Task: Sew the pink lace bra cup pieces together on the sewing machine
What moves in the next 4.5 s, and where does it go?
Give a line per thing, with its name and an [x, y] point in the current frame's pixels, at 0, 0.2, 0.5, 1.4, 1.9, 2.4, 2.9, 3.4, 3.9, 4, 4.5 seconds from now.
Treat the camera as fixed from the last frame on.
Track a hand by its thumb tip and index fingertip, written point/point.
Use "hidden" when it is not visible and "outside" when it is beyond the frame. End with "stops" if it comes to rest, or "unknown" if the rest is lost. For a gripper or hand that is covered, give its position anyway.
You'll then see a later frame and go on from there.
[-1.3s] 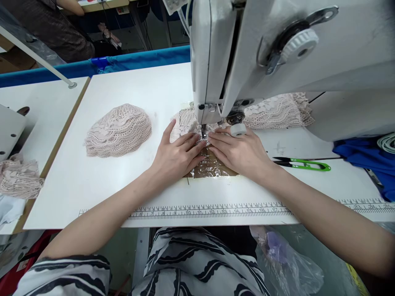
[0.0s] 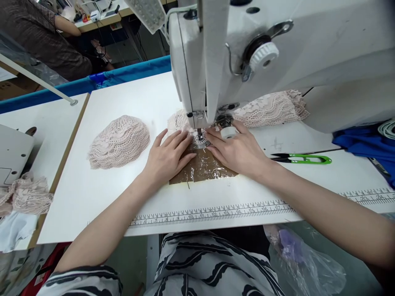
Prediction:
pink lace bra cup piece: [188, 125] [188, 147] [196, 159] [210, 159] [210, 160] [211, 158] [208, 150] stops
left hand: [195, 153]/[194, 138] [191, 154]/[188, 152] [186, 151]/[196, 146] [204, 165]/[206, 151] [207, 165]/[207, 150] [208, 164]/[208, 148] [198, 163]/[199, 163] [193, 164]/[202, 150] [194, 160]/[202, 151] [192, 159]/[201, 150] [192, 156]/[202, 147]
right hand: [210, 144]/[206, 140] [217, 145]/[203, 144] [215, 151]/[203, 155] [210, 147]/[210, 142] [211, 147]/[207, 138] [212, 145]/[207, 137] [204, 181]/[205, 155] [219, 155]/[205, 160] [220, 155]/[205, 158] [220, 155]/[205, 158] [219, 152]/[205, 156]

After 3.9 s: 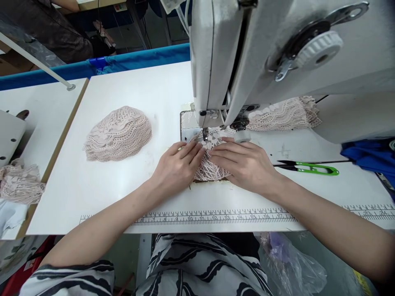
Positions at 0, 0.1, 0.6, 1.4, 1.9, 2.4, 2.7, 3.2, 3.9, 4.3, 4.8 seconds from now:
pink lace bra cup piece: [210, 154] [211, 154] [211, 152] [209, 150] [207, 144] [206, 140] [206, 138] [204, 136] [197, 126] [197, 125] [195, 123]
left hand: [197, 160]/[207, 151] [196, 159]/[206, 150] [195, 156]/[207, 147] [196, 157]/[208, 148] [198, 157]/[210, 151] [200, 162]/[209, 156] [200, 159]/[208, 153] [201, 160]/[208, 152] [203, 153]/[207, 141] [203, 152]/[206, 138] [203, 150]/[205, 135]
right hand: [226, 157]/[209, 159] [226, 158]/[209, 159] [225, 154]/[209, 156] [221, 153]/[207, 153] [216, 155]/[207, 154] [215, 154]/[209, 153] [215, 153]/[208, 152] [219, 155]/[208, 153] [220, 146]/[208, 144] [220, 147]/[207, 143] [222, 145]/[211, 142]

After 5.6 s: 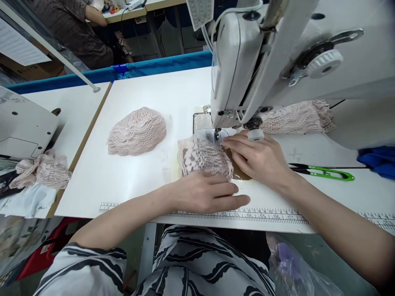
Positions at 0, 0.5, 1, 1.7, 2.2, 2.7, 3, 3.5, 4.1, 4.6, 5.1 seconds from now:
pink lace bra cup piece: [204, 158] [211, 174] [202, 177] [202, 176] [204, 176] [204, 177] [205, 179] [204, 172] [205, 162] [203, 156] [203, 155]
left hand: [229, 194]/[242, 194] [208, 156]/[205, 159] [196, 157]/[213, 150] [216, 162]/[203, 173] [216, 162]/[202, 172] [217, 169]/[222, 164] [216, 167]/[221, 169] [215, 163]/[212, 137] [217, 164]/[224, 156] [216, 157]/[222, 147] [216, 156]/[222, 146]
right hand: [235, 146]/[223, 142] [218, 161]/[221, 159] [222, 164]/[221, 157] [225, 160]/[221, 160] [224, 162]/[220, 162] [226, 171]/[224, 178] [226, 173]/[224, 181] [224, 151]/[221, 156] [230, 148]/[220, 146] [233, 152]/[224, 148] [233, 151]/[225, 147]

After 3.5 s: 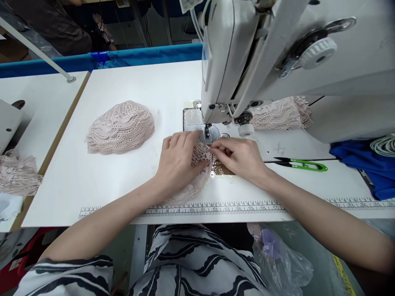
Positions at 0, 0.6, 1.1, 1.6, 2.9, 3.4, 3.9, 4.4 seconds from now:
pink lace bra cup piece: [195, 169] [196, 159] [194, 153] [194, 152] [190, 143] [201, 139] [198, 138] [193, 143]
left hand: [206, 159]/[202, 133] [208, 160]/[214, 152] [207, 153]/[213, 143] [207, 152]/[213, 142] [197, 169]/[198, 164] [206, 148]/[208, 141] [193, 147]/[207, 146] [202, 156]/[210, 152]
right hand: [214, 147]/[212, 152] [221, 143]/[211, 142] [223, 148]/[214, 144] [223, 146]/[215, 143] [221, 148]/[212, 151] [219, 135]/[214, 136] [217, 141]/[212, 142] [222, 148]/[215, 154]

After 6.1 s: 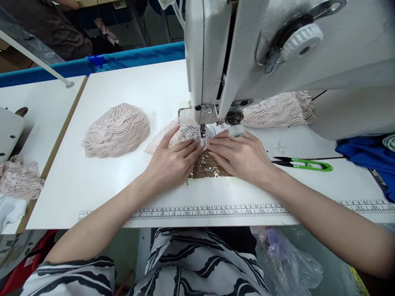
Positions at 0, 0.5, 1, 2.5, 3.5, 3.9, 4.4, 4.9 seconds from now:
pink lace bra cup piece: [183, 132] [183, 130] [182, 129] [205, 155] [212, 147] [214, 144] [217, 136] [216, 137]
left hand: [195, 157]/[208, 150] [196, 156]/[209, 149] [197, 151]/[206, 144] [191, 149]/[201, 144] [197, 154]/[209, 147] [196, 154]/[209, 147] [198, 150]/[207, 145] [199, 154]/[205, 149]
right hand: [212, 148]/[208, 148] [213, 146]/[208, 146] [211, 144]/[208, 139] [204, 159]/[205, 160] [213, 143]/[207, 131] [215, 143]/[208, 134] [215, 148]/[206, 148] [213, 151]/[206, 154]

